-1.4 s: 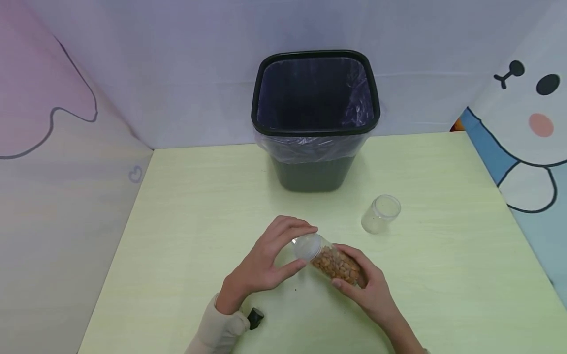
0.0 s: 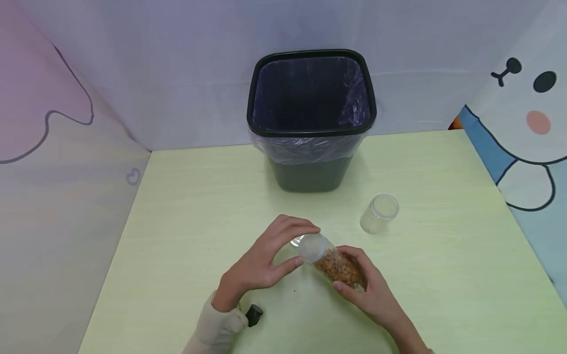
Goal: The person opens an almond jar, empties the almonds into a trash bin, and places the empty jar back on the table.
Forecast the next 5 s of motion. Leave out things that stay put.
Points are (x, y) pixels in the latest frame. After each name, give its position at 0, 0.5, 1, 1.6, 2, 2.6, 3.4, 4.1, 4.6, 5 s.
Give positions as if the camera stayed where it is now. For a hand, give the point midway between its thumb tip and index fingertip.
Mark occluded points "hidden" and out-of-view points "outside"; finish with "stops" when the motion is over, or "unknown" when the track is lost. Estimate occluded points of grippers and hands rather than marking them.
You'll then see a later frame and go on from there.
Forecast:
translucent white jar lid: (311, 249) (308, 246) (306, 245) (306, 246) (305, 247) (304, 248) (305, 249) (301, 246) (286, 237) (279, 235)
left hand: (311, 245) (313, 246) (313, 245) (314, 248) (309, 247) (309, 249) (309, 254) (301, 247) (286, 241) (277, 238)

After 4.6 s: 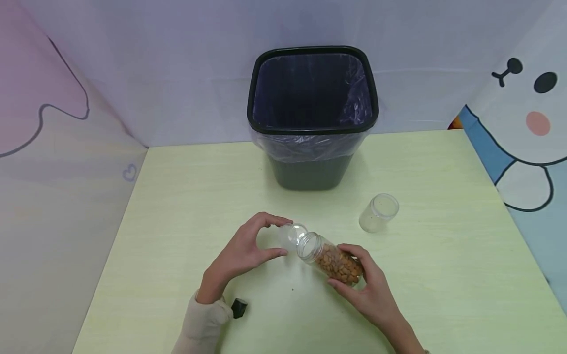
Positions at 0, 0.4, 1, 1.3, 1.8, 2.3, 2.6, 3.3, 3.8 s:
clear plastic almond jar: (331, 260) (331, 260) (332, 260) (333, 259) (338, 255) (351, 241) (370, 221) (414, 155) (412, 112)
translucent white jar lid: (286, 236) (279, 234) (274, 235) (270, 236) (273, 239) stops
left hand: (286, 240) (276, 237) (271, 237) (268, 237) (274, 241) (274, 241) (273, 240) (252, 168) (232, 116)
right hand: (333, 264) (333, 265) (334, 265) (334, 264) (337, 260) (350, 247) (370, 226) (415, 163) (415, 119)

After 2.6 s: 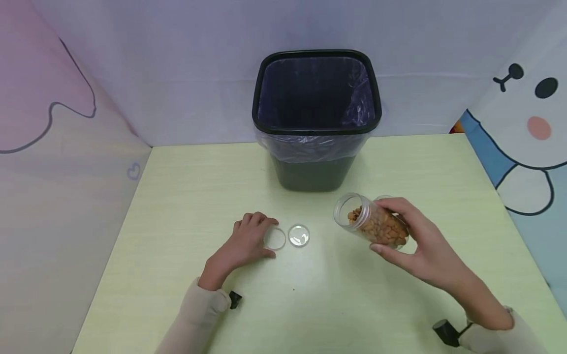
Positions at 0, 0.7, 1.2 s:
clear plastic almond jar: (372, 221) (416, 156) (414, 115)
left hand: (274, 240) (256, 168) (238, 116)
right hand: (372, 226) (417, 164) (417, 121)

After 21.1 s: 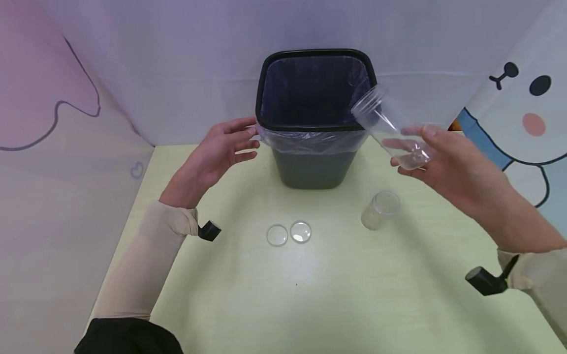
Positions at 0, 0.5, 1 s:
clear plastic almond jar: (392, 128) (379, 184) (356, 215)
left hand: (255, 125) (260, 156) (268, 191)
right hand: (408, 133) (383, 186) (353, 220)

